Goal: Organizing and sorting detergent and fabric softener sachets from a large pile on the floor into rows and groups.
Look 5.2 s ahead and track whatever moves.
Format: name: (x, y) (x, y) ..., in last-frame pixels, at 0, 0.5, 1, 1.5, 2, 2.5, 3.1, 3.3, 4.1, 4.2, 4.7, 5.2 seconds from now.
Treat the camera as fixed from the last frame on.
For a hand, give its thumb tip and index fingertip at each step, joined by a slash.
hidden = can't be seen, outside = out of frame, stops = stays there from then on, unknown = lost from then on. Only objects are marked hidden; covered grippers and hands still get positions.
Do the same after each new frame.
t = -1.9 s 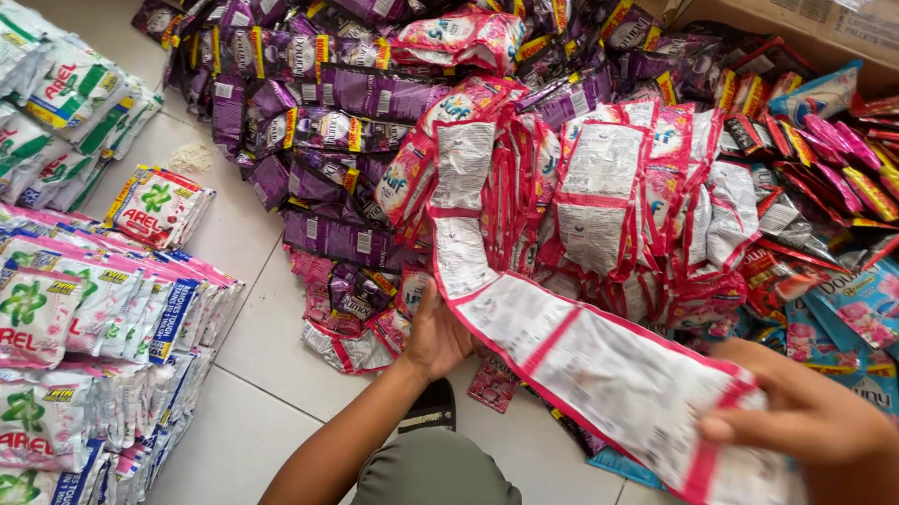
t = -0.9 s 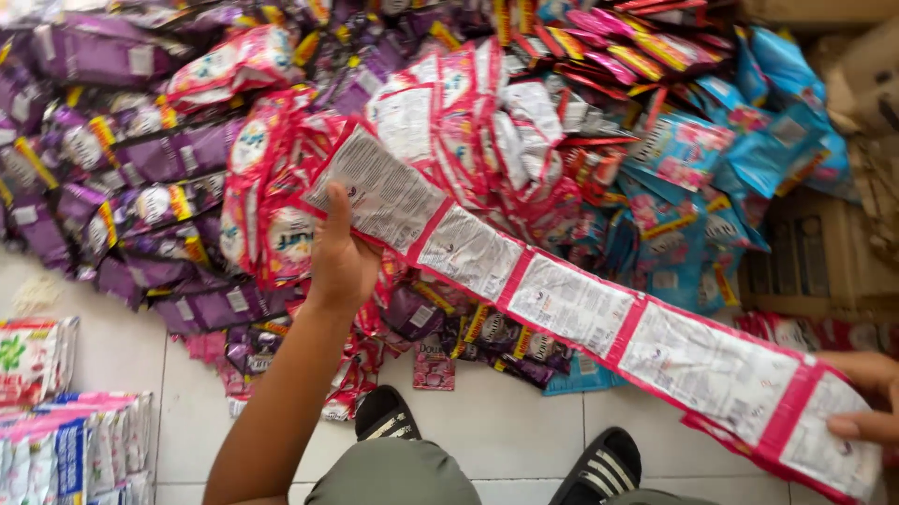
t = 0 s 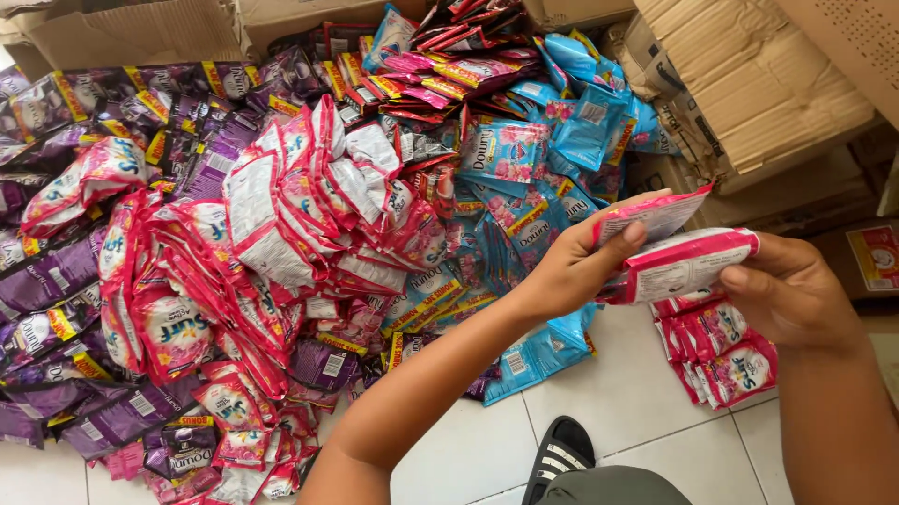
pink Surf sachet strip: (674, 250) (662, 254) (626, 259) (611, 284) (607, 339) (649, 364) (721, 377) (705, 373) (677, 308) (680, 302) (647, 278) (671, 269)
left hand: (638, 231)/(662, 205) (671, 302)/(657, 213) (633, 267)/(635, 241) (642, 294)/(634, 258) (689, 363)/(667, 290) (725, 387)/(712, 314) (677, 367)/(675, 360) (696, 335)/(692, 332) (686, 287)/(677, 289) (689, 282)/(680, 283) (654, 284)/(645, 284) (652, 290)/(634, 283)
right hand: (731, 273)/(705, 247) (710, 266)/(682, 242) (673, 256)/(687, 227) (680, 286)/(689, 260) (612, 368)/(641, 323) (692, 360)/(705, 344) outside/(866, 344) (897, 390)/(855, 342) (782, 292)/(793, 293) (783, 287)/(792, 289) (743, 276)/(758, 266) (708, 256)/(760, 245)

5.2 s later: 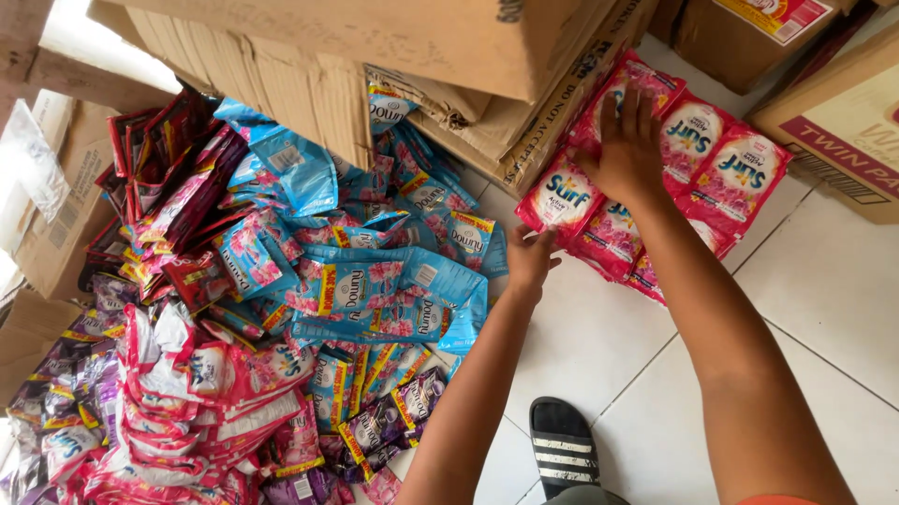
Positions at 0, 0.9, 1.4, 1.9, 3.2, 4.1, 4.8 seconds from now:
pink Surf sachet strip: hidden hidden hidden hidden (185, 487) outside outside
left hand: (551, 228)/(539, 226) (286, 18)/(280, 9) unknown
right hand: (570, 153)/(612, 93) (420, 117)/(508, 15) unknown

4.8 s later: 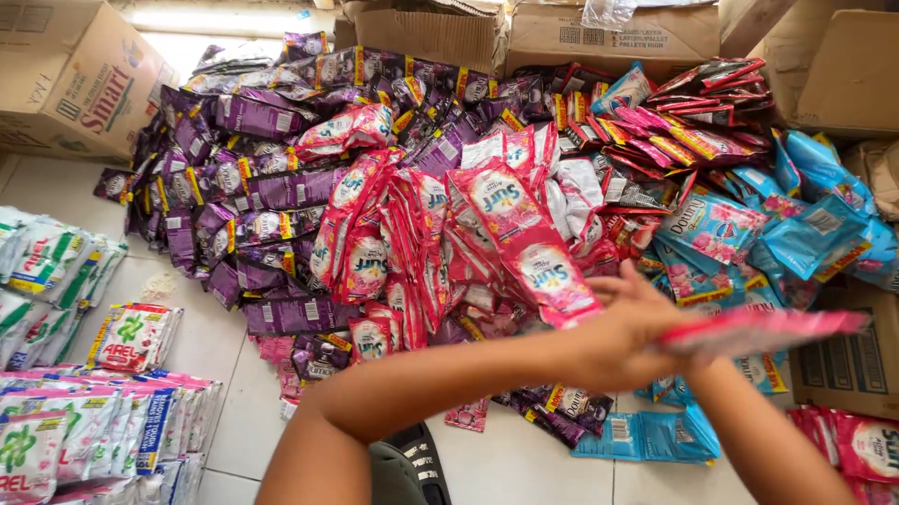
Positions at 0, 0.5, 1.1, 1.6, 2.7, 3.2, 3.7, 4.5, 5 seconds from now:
pink Surf sachet strip: (590, 309) (533, 342) (576, 249) (576, 226) (637, 263) (681, 326) (698, 299) (716, 275) (766, 320)
left hand: (687, 364)/(706, 348) (565, 489)/(606, 487) (567, 322)/(550, 324) (585, 274)/(596, 285) (473, 208)/(510, 278) (535, 219)/(562, 219) (643, 184)/(666, 181) (684, 173)/(711, 169) (684, 209)/(682, 258)
right hand: (629, 264)/(589, 272) (553, 350)/(543, 350) (642, 287)/(627, 269) (653, 264)/(642, 245) (785, 275)/(768, 236) unknown

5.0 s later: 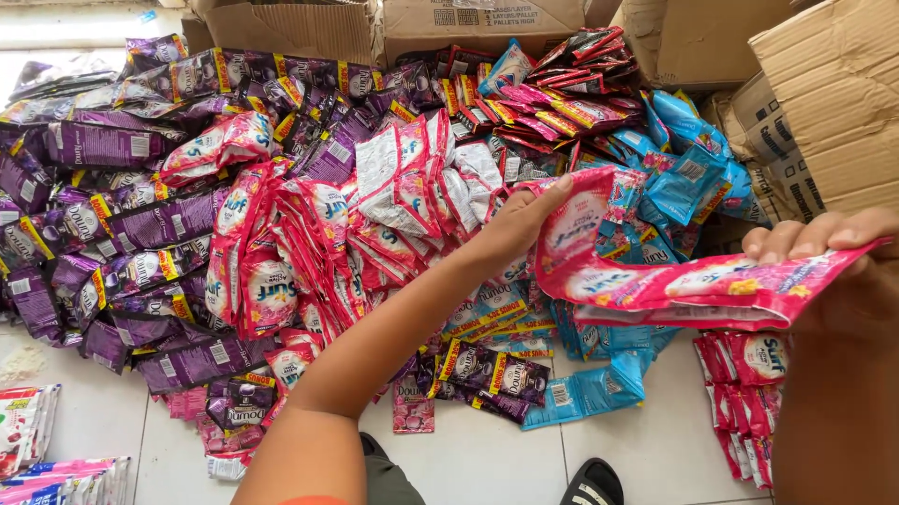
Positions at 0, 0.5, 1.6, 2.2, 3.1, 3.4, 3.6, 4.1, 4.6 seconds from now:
pink Surf sachet strip: (646, 274) (653, 261) (659, 250) (660, 241) (694, 286) (746, 316) (744, 351) (744, 462) (783, 412)
left hand: (564, 182)/(572, 228) (613, 264)/(608, 216) (616, 281)/(618, 235) (666, 261)/(659, 195) (722, 259)/(714, 255) (791, 334)/(778, 271) (728, 400)/(747, 346) (708, 486)/(714, 467) (765, 411)/(751, 404)
right hand: (854, 264)/(834, 255) (842, 260)/(826, 250) (720, 237)/(722, 223) (719, 220)/(725, 208) (684, 301)/(705, 265) (755, 319)/(759, 304) (806, 352)/(804, 343) (849, 457)/(841, 451) (852, 416)/(856, 411)

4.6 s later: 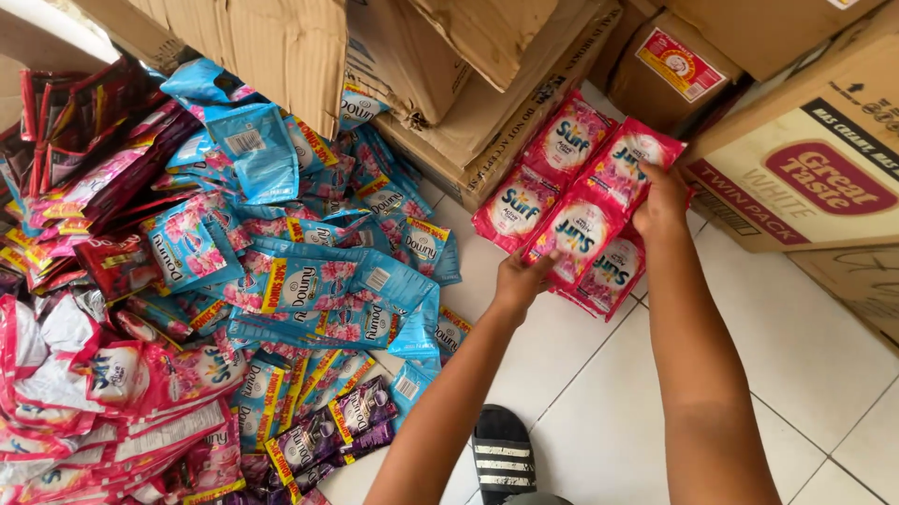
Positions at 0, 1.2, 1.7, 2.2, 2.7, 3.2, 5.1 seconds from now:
pink Surf sachet strip: (59, 419) (59, 419) (59, 419) (59, 419) (52, 426) (113, 405) (277, 429)
left hand: (557, 256)/(552, 251) (550, 303)/(553, 258) (467, 344)/(459, 278) outside (97, 486)/(56, 462) (49, 489)/(11, 483) (66, 435)/(87, 418)
right hand: (642, 162)/(645, 150) (563, 206)/(603, 178) (499, 274)/(515, 224) (162, 488)/(146, 456) (98, 487)/(96, 465) (126, 432)/(127, 427) (324, 415)/(284, 393)

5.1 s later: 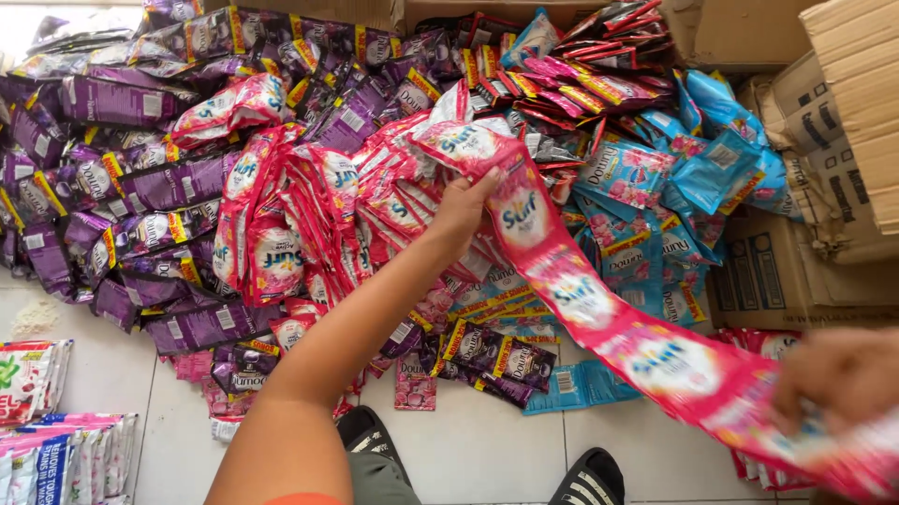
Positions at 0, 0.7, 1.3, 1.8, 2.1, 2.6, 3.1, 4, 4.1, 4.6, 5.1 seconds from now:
pink Surf sachet strip: (597, 316) (594, 233) (693, 238) (745, 255) (718, 260) (713, 290) (778, 327) (666, 415) (659, 415) (676, 468) (630, 481)
left hand: (495, 172)/(507, 177) (593, 207)/(589, 254) (693, 289)/(643, 277) (767, 277)/(737, 242) (757, 273)/(753, 247) (756, 331)/(749, 228) (672, 369)/(674, 350) (640, 336)/(643, 329) (638, 331)/(647, 328) (775, 460)/(762, 415) (613, 432)/(622, 406)
right hand: (878, 373)/(860, 336) (644, 256)/(655, 237) (732, 255)/(754, 249) (808, 272)/(838, 274) (796, 270)/(830, 262) (824, 269)/(831, 274) outside (795, 490)/(795, 484) outside/(779, 499) outside/(708, 499) outside

